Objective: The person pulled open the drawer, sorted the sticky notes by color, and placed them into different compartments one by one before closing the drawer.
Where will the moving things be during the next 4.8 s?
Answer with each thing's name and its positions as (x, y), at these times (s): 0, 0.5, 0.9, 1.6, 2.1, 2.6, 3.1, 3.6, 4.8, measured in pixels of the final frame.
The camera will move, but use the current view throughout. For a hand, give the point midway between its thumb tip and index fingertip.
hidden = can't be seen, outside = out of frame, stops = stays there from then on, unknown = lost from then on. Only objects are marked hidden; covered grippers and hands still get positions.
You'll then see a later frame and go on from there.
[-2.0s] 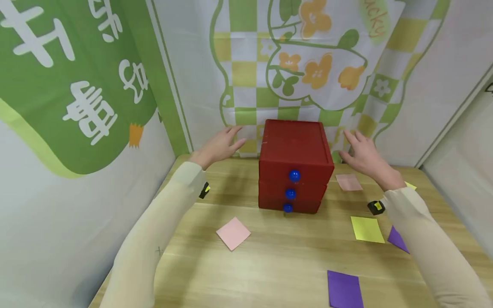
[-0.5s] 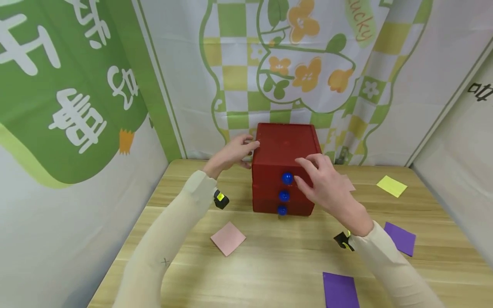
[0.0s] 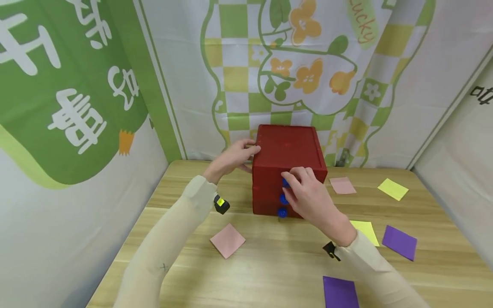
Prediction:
red drawer with blue knob: (288, 177) (289, 177) (288, 178) (289, 179) (289, 179) (289, 179) (289, 184) (290, 192) (290, 197)
left hand: (253, 146) (253, 149) (253, 153) stops
right hand: (275, 182) (273, 183) (273, 184) (276, 184) (275, 184) (276, 188) (277, 197) (278, 208) (281, 213)

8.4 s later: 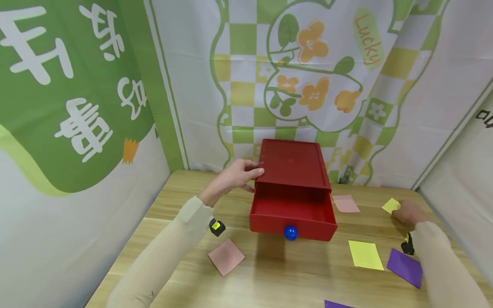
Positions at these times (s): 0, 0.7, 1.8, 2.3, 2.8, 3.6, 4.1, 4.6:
yellow sticky note: (392, 207) (390, 211) (394, 214) hidden hidden (392, 180) (373, 171) (349, 171)

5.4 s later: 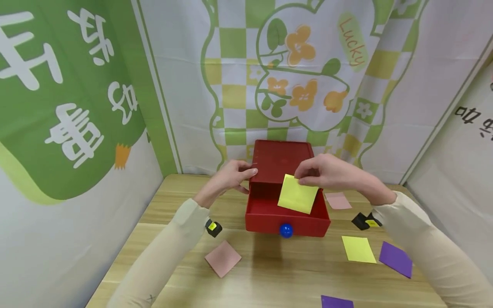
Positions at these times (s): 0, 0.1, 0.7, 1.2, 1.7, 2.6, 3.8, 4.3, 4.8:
yellow sticky note: (298, 194) (293, 198) (279, 204) (275, 205) (273, 207) stops
right hand: (291, 183) (285, 187) (269, 199) (265, 201) (264, 201) (291, 194) (332, 217) (337, 226) (339, 236)

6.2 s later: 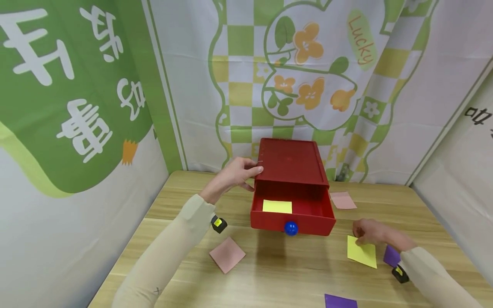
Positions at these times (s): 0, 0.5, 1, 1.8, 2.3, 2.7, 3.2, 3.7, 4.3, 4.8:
yellow sticky note: (362, 252) (360, 251) (358, 240) (363, 209) (367, 204) (363, 193) (347, 189) (329, 185) (313, 197) (305, 197)
right hand: (348, 239) (348, 238) (347, 227) (358, 200) (361, 197) (360, 187) (344, 184) (326, 178) (309, 188) (302, 189)

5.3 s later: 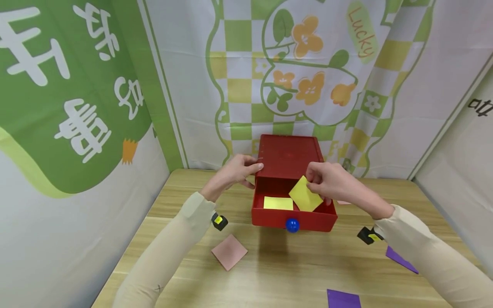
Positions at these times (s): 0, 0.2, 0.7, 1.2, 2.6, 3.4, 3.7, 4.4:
yellow sticky note: (306, 194) (306, 195) (304, 199) (302, 202) stops
right hand: (301, 185) (302, 186) (299, 189) (299, 192) (297, 213) (281, 229) stops

